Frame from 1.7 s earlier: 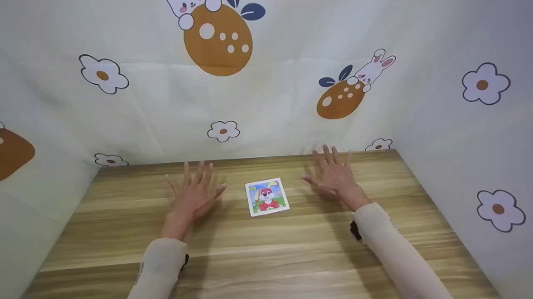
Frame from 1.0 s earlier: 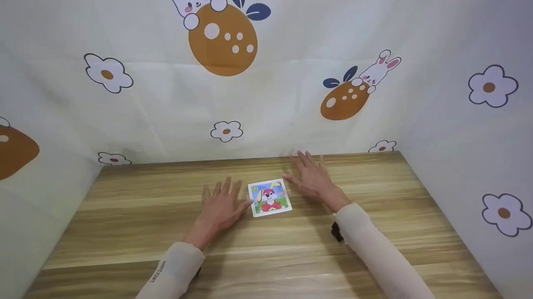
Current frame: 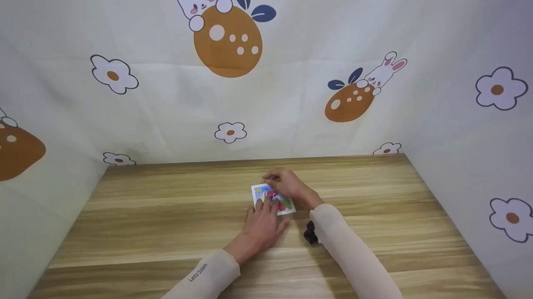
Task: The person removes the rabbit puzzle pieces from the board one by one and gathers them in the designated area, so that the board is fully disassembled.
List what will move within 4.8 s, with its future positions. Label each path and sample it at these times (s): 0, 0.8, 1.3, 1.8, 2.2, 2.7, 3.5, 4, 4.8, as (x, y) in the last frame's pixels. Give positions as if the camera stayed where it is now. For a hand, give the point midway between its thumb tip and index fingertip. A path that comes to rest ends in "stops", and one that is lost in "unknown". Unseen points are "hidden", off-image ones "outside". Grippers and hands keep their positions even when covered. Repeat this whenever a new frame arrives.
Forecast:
blue and green corner puzzle piece: (260, 191) (260, 191) (260, 191) (260, 191) (260, 191) (260, 191) (260, 191) (260, 188) (280, 185)
right hand: (262, 183) (259, 188) (257, 192) (258, 189) (258, 188) (259, 185) (260, 185) (259, 186) (278, 180)

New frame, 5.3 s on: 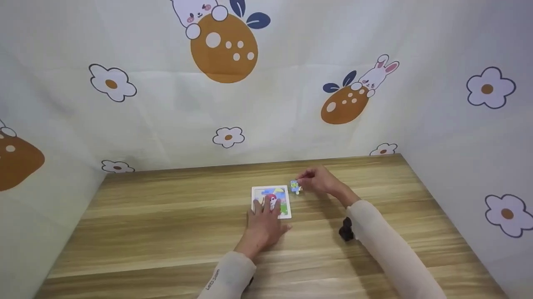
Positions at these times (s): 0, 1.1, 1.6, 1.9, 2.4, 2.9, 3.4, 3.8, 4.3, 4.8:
left hand: (282, 215) (283, 215) (289, 216) (293, 215) (291, 218) (289, 218) unknown
right hand: (295, 183) (297, 188) (286, 180) (276, 183) (264, 188) stops

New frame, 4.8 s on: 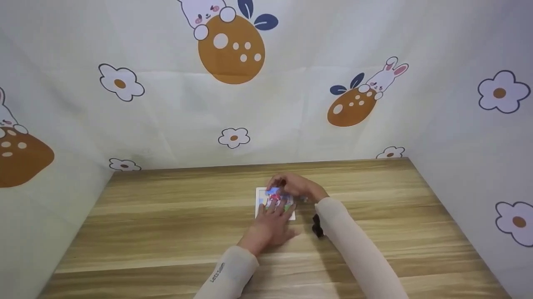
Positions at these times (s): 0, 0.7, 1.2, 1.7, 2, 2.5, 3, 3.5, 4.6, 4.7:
blue and red edge puzzle piece: (274, 193) (285, 185) (305, 180) (316, 189) (318, 194) stops
right hand: (271, 193) (283, 183) (303, 179) (314, 187) (316, 192) (316, 194) (305, 187) (286, 192) (281, 200) (281, 200)

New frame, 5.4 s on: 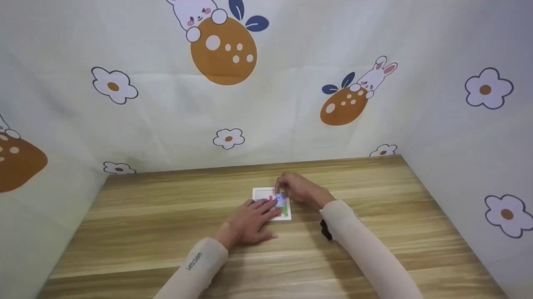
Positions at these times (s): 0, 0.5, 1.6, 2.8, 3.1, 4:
blue and yellow corner puzzle piece: (281, 195) (283, 192) (321, 189) (330, 193) stops
right hand: (279, 196) (281, 191) (317, 186) (325, 193) (316, 188) (276, 189)

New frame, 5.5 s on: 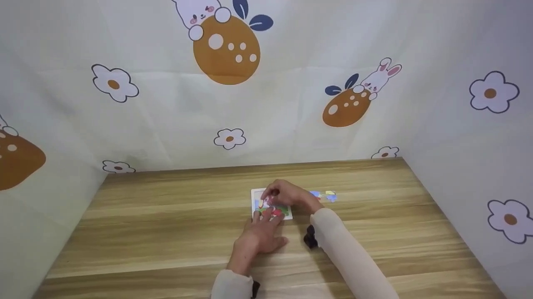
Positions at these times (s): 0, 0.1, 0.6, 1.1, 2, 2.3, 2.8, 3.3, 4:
blue and cream edge puzzle piece: (260, 203) (260, 203) (260, 203) (261, 203) (285, 190) (295, 191) (301, 205) (303, 207) (303, 208)
right hand: (262, 203) (263, 203) (263, 200) (261, 201) (286, 189) (297, 191) (300, 203) (302, 208) (300, 203)

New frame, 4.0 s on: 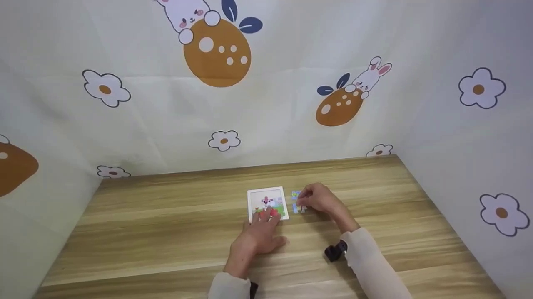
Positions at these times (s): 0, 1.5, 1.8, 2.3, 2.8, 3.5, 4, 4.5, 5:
rabbit face puzzle piece: (267, 203) (267, 203) (267, 203) (267, 203) (268, 203) (267, 203) (286, 196) (309, 203) (314, 208)
right hand: (296, 203) (265, 200) (265, 199) (266, 198) (264, 199) (263, 198) (282, 190) (304, 199) (310, 204)

